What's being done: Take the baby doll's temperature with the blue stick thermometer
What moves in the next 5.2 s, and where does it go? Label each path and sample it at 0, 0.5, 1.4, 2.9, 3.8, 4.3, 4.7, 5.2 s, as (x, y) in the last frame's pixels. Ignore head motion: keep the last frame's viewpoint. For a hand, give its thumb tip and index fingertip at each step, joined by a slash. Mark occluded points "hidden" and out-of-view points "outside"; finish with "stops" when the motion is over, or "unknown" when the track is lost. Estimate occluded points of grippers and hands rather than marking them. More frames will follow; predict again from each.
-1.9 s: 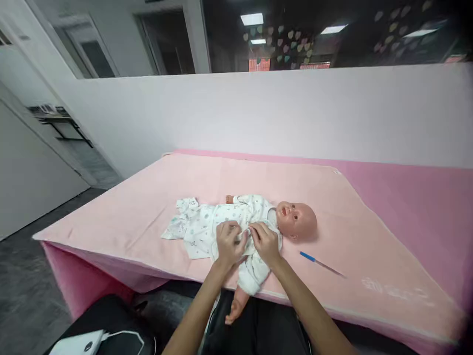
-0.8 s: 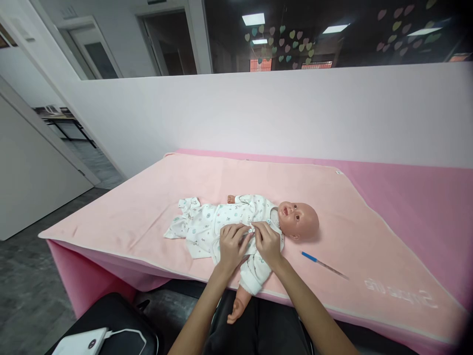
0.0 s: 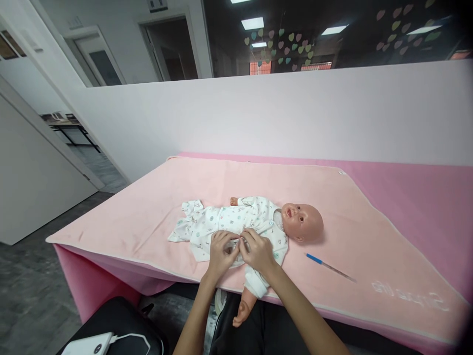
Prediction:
right hand: (242, 240)/(239, 236) (243, 237)/(242, 238) (243, 236)/(242, 238) (243, 236)/(243, 239) (246, 236)/(243, 238) (264, 252)/(260, 238) (345, 284)/(352, 274) (342, 282)/(342, 280)

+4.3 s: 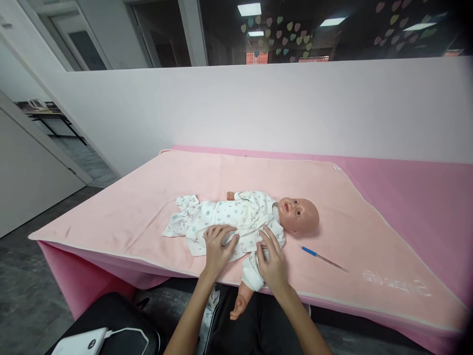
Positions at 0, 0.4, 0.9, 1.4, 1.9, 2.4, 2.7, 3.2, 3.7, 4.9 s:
blue-capped stick thermometer: (322, 258) (322, 258) (321, 259) (328, 257) (331, 262) (318, 266) (462, 294) (347, 261) (321, 256) (320, 251)
left hand: (237, 235)/(237, 231) (236, 235)/(236, 232) (237, 234)/(237, 232) (231, 232)/(229, 228) (221, 230)/(217, 226) (222, 230)/(221, 230) stops
right hand: (261, 246)/(257, 232) (339, 275)/(345, 265) (336, 273)/(336, 271) (341, 258)/(344, 262) (341, 256)/(354, 277) (333, 252)/(348, 275) (403, 250)/(413, 285) (365, 235)/(370, 264) (352, 235)/(362, 263) (347, 234)/(357, 261)

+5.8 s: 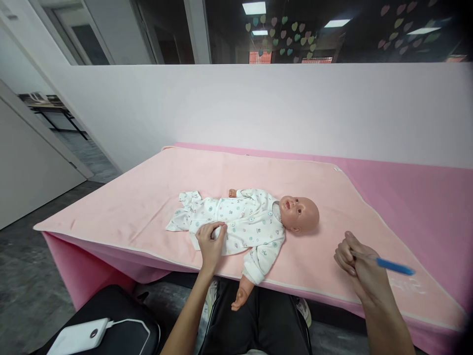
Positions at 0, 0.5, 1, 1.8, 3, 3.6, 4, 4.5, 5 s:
blue-capped stick thermometer: (377, 261) (329, 246) (390, 268) (334, 265) (348, 261) (315, 252) stops
left hand: (224, 226)/(224, 226) (225, 227)/(224, 227) (224, 227)/(224, 227) (224, 227)/(224, 227) (224, 227)/(224, 227) (272, 216)/(273, 207) (269, 220)/(271, 216) (267, 219)/(270, 218) (265, 217)/(264, 220)
right hand: (345, 232)/(353, 259) (345, 231)/(353, 257) (339, 235)/(350, 263) (339, 235)/(349, 263) (338, 234)/(341, 260) (334, 242)/(334, 256) (283, 219)/(278, 213) (272, 221)/(266, 212) (272, 217)/(273, 209)

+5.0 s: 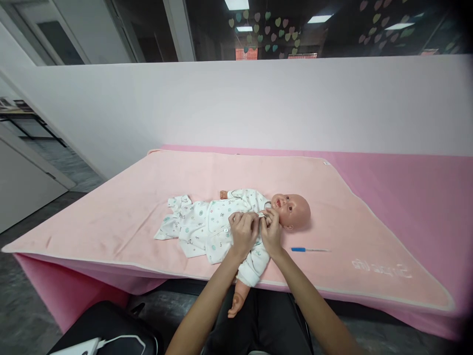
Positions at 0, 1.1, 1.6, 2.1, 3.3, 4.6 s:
left hand: (256, 218)/(256, 221) (242, 226)/(245, 224) (239, 223)/(243, 221) (245, 228)/(246, 223) (223, 232)/(226, 230) (224, 232)/(225, 229)
right hand: (264, 217)/(265, 209) (268, 216)/(265, 211) (247, 225)/(242, 218) (251, 221)/(248, 217) (234, 233)/(225, 227) (230, 229)/(226, 228)

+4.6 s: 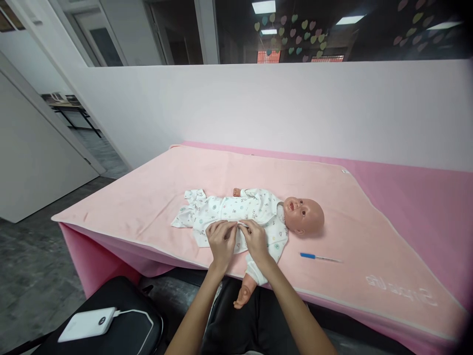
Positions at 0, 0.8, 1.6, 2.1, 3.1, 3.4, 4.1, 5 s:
blue-capped stick thermometer: (321, 258) (321, 258) (316, 259) (277, 201) hidden hidden hidden hidden
left hand: (235, 227)/(237, 224) (228, 222)/(233, 218) (252, 204)/(253, 208) (263, 181)/(260, 180) (248, 205)/(250, 202) (257, 189)/(254, 192) (237, 190)/(241, 193) (247, 198)/(248, 192)
right hand: (241, 225)/(237, 223) (289, 239)/(289, 230) (336, 268)/(329, 263) (287, 203)/(282, 199) (290, 205)/(284, 206) (313, 197)/(305, 198) (326, 199)/(319, 199) (316, 202)/(308, 199)

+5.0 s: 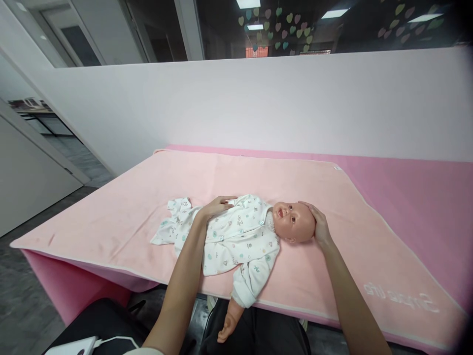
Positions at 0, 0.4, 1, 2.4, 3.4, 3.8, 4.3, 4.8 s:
left hand: (235, 206)/(237, 198) (237, 206)/(237, 200) (239, 204)/(233, 205) (236, 207)/(234, 209) (234, 208)/(240, 199) (234, 208)/(238, 200) (237, 206)/(238, 203) (234, 205)/(241, 198)
right hand: (309, 207)/(300, 204) (332, 204)/(327, 197) (309, 207)/(299, 204) (320, 205)/(312, 200) (308, 208)/(298, 205) (331, 206)/(326, 197) (309, 208)/(299, 205) (328, 206)/(322, 201)

